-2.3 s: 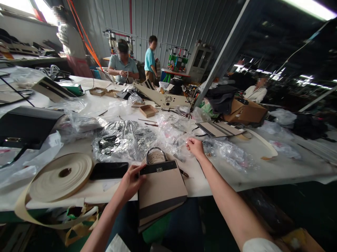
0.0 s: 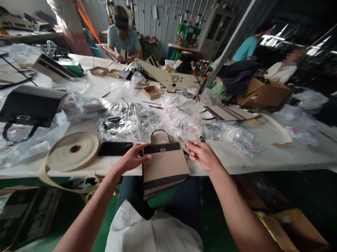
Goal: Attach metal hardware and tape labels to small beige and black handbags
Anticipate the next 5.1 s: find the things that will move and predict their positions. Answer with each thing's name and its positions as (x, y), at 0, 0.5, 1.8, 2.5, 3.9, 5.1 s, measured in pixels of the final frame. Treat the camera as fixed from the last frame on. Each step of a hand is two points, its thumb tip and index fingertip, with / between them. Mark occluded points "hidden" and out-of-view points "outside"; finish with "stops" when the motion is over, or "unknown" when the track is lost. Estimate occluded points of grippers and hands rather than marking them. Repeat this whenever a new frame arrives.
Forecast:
beige and black handbag: (164, 165) (162, 168) (158, 169) stops
left hand: (150, 156)/(150, 145) (150, 151)/(149, 147) (145, 153)/(145, 149) stops
right hand: (186, 143)/(185, 145) (170, 157)/(167, 153) (151, 154)/(144, 151) (147, 155)/(143, 154) (147, 152)/(144, 152) (145, 155)/(143, 153)

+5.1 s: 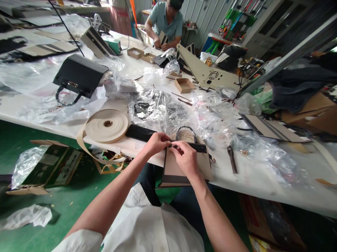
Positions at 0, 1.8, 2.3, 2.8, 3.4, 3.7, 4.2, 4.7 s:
beige and black handbag: (184, 164) hidden hidden (194, 169) (190, 166) stops

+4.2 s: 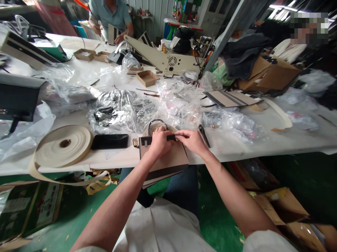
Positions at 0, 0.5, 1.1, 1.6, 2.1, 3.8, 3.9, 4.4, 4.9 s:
dark metal hand tool: (204, 136) (204, 136) (204, 136) (204, 136) (204, 136) (185, 130) (185, 130) (186, 132) (173, 128)
right hand: (176, 137)/(174, 134) (176, 137)/(173, 136) (177, 140)/(173, 137) (178, 141)/(175, 138) (177, 140)/(172, 137) (184, 116)/(185, 131) unknown

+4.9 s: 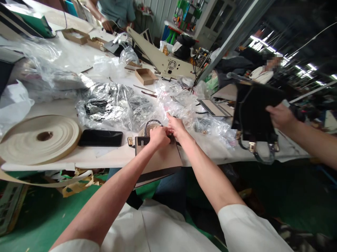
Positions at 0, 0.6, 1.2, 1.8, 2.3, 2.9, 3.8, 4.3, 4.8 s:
dark metal hand tool: (173, 130) (177, 127) (181, 124) (184, 134) (183, 134) (178, 131) (151, 139) (159, 138) (150, 137)
left hand: (167, 140)/(169, 136) (167, 140)/(169, 137) (167, 140)/(169, 137) (167, 139)/(169, 137) (167, 140)/(169, 137) (138, 140)/(137, 143) (138, 143)/(128, 147) (140, 145)/(132, 148) (138, 146)/(131, 148)

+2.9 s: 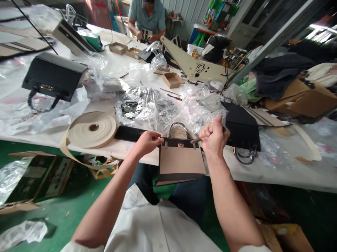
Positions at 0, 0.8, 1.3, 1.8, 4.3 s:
dark metal hand tool: (206, 136) (178, 140) (186, 140) (175, 138) (177, 135)
left hand: (163, 140)/(161, 142) (163, 143)/(154, 145) (165, 145)/(157, 146) (163, 145)/(156, 146) (164, 145)/(162, 147)
right hand: (220, 114)/(211, 133) (180, 124)/(179, 140) (197, 119)/(192, 139) (180, 112)/(180, 131) (183, 110)/(184, 129)

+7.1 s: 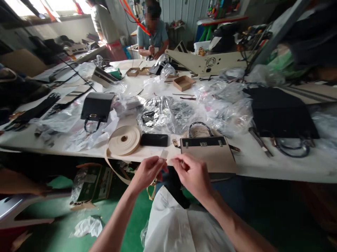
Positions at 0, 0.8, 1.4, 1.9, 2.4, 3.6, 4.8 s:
beige and black handbag: (209, 155) (201, 159) stops
beige tape roll with loose strip: (124, 139) (132, 137) (129, 138) (136, 136) (125, 140) (125, 141) (132, 139)
left hand: (166, 159)/(166, 170) (201, 143)/(194, 149) (201, 145)/(194, 151) (184, 149)/(181, 158) (193, 160)/(189, 175) (191, 160)/(193, 172) (232, 156)/(230, 168)
right hand: (170, 160)/(171, 161) (209, 140)/(207, 143) (204, 143)/(200, 144) (207, 141)/(203, 141) (191, 146)/(190, 151) (188, 146)/(186, 148) (233, 145)/(227, 147)

